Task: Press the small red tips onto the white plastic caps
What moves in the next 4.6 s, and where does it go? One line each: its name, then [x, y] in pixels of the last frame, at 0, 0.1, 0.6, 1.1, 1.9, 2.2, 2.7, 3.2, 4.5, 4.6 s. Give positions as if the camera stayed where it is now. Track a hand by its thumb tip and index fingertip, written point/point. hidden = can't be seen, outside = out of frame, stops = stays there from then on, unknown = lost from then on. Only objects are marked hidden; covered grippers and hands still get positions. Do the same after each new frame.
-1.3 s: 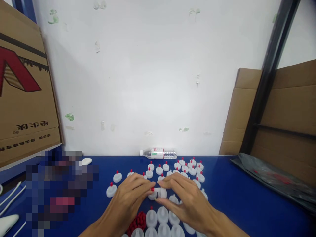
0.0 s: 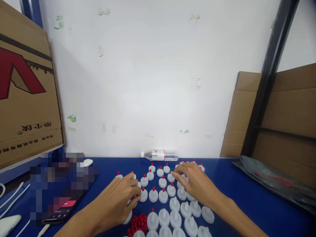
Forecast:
left hand: [137, 196]/[137, 205] [137, 200]/[137, 208] [131, 213]/[136, 220] [135, 199]/[138, 202] [141, 190]/[144, 195] [145, 189]/[149, 188] [149, 196]/[157, 192] [152, 198]/[156, 191] [147, 189]/[152, 187] [148, 191]/[153, 189]
right hand: [173, 174]/[174, 178] [174, 171]/[174, 175] [173, 176]/[178, 187] [175, 173]/[181, 187] [175, 172]/[176, 183] [176, 169]/[174, 176] [158, 212]/[158, 206] [159, 208]/[162, 209] [176, 168]/[172, 170] [175, 168]/[174, 177]

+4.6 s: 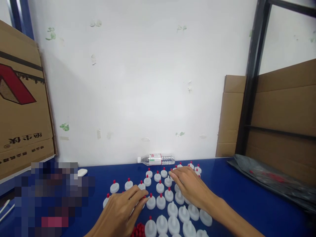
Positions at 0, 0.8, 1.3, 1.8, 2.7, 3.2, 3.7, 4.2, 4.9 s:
white plastic cap: [168, 182] [168, 181] [160, 200] [157, 202] [161, 194] [167, 183] stops
small red tip: hidden hidden hidden hidden [155, 191] [162, 184] [167, 178] stops
left hand: [144, 198]/[149, 196] [144, 198]/[151, 196] [147, 203]/[152, 196] [147, 204]/[153, 199] [145, 198]/[148, 203] [137, 212]/[139, 220] [137, 221]/[137, 232] [138, 218]/[142, 219] [137, 196]/[137, 201]
right hand: [172, 172]/[171, 182] [169, 181]/[164, 184] [161, 206]/[154, 199] [160, 209]/[156, 205] [166, 198]/[157, 200] [169, 182]/[165, 186] [175, 169]/[174, 174] [174, 172]/[172, 176] [176, 179]/[179, 186]

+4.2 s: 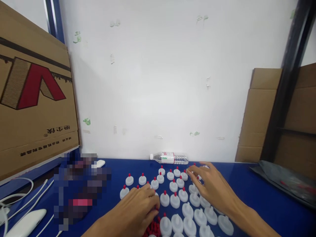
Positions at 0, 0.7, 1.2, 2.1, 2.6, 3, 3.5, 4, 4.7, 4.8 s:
white plastic cap: hidden hidden [192, 176] [175, 201] [175, 206] [179, 196] [195, 180] [192, 185] stops
white plastic cap: [195, 200] [195, 200] [195, 200] [195, 200] [195, 200] [195, 200] [195, 200] [195, 200] [194, 195] [191, 189]
small red tip: hidden [152, 191] hidden hidden [164, 201] [166, 192] [190, 173] hidden hidden hidden
left hand: [153, 211]/[157, 213] [151, 191]/[152, 195] [157, 192]/[156, 197] [168, 206]/[169, 209] [162, 200]/[162, 206] [164, 195]/[165, 194] [157, 209]/[157, 220] [159, 209]/[157, 222] [160, 206]/[162, 217] [159, 202]/[162, 211]
right hand: [190, 172]/[187, 175] [191, 179]/[194, 187] [193, 177]/[192, 180] [171, 208]/[164, 199] [171, 211]/[168, 205] [177, 194]/[169, 189] [191, 176]/[191, 177] [192, 180]/[195, 188] [195, 202]/[192, 192] [193, 193]/[191, 185]

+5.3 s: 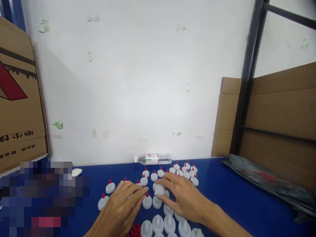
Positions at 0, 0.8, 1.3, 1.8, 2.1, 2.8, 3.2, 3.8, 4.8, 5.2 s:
white plastic cap: [159, 190] [157, 201] [157, 201] [178, 181] [176, 194] [173, 193] stops
white plastic cap: [185, 198] [185, 198] [185, 198] [185, 198] [185, 198] [183, 198] [164, 184] [156, 197] [160, 188] [175, 173]
small red tip: hidden [147, 198] [148, 201] [170, 177] [176, 186] [173, 187] stops
small red tip: hidden hidden hidden hidden hidden [140, 205] hidden hidden [152, 187] [170, 174]
left hand: [139, 196]/[149, 192] [143, 197]/[151, 195] [145, 202]/[149, 208] [140, 215]/[139, 225] [144, 221]/[138, 227] [136, 204]/[142, 210] [139, 195]/[148, 195] [140, 197]/[150, 196] [139, 200]/[141, 207] [142, 218]/[134, 229]
right hand: [160, 198]/[155, 185] [152, 212]/[154, 195] [152, 211]/[149, 201] [171, 180]/[171, 179] [176, 189]/[177, 190] [189, 207]/[182, 197] [165, 189]/[161, 178] [154, 203]/[150, 190] [162, 190]/[155, 185] [174, 174]/[171, 174]

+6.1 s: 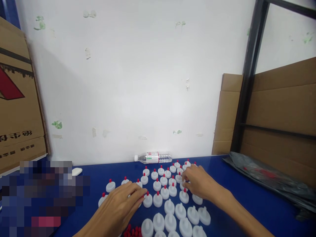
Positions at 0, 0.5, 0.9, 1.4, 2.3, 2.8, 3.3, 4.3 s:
white plastic cap: [184, 186] [184, 186] [172, 174] [153, 197] [154, 200] [154, 204] [168, 184] [194, 171]
small red tip: hidden hidden hidden hidden [146, 202] [155, 195] [163, 189] hidden
left hand: [141, 196]/[148, 196] [140, 195]/[148, 194] [139, 195]/[147, 192] [140, 198]/[149, 191] [146, 203]/[149, 204] unknown
right hand: [186, 183]/[184, 184] [187, 190]/[183, 185] [174, 176]/[171, 170] [154, 207]/[149, 195] [155, 212]/[148, 192] [154, 223]/[149, 198] [172, 185]/[163, 182] [193, 168]/[194, 170]

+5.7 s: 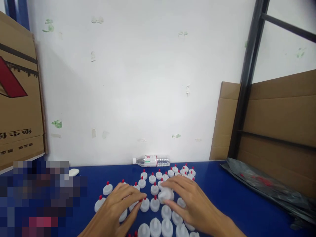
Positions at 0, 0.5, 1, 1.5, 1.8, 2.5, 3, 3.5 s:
white plastic cap: [166, 195] [160, 207] [160, 213] [160, 222] [168, 203] [197, 201] [198, 201] hidden
white plastic cap: [201, 222] [201, 222] [201, 222] [201, 222] [201, 222] [201, 222] [201, 222] [194, 205]
small red tip: hidden hidden [149, 215] [150, 223] [164, 210] [192, 195] hidden hidden
left hand: [137, 202]/[146, 200] [146, 216]/[155, 210] [145, 213]/[154, 211] [146, 220]/[152, 224] [152, 216]/[152, 220] [135, 226]/[137, 233] [136, 225]/[137, 233] [136, 203]/[141, 206]
right hand: [166, 202]/[160, 185] [158, 220]/[153, 200] [157, 229]/[152, 204] [158, 236]/[151, 211] [170, 206]/[161, 198] [195, 203]/[193, 200] [199, 212]/[195, 200] [195, 216]/[192, 203]

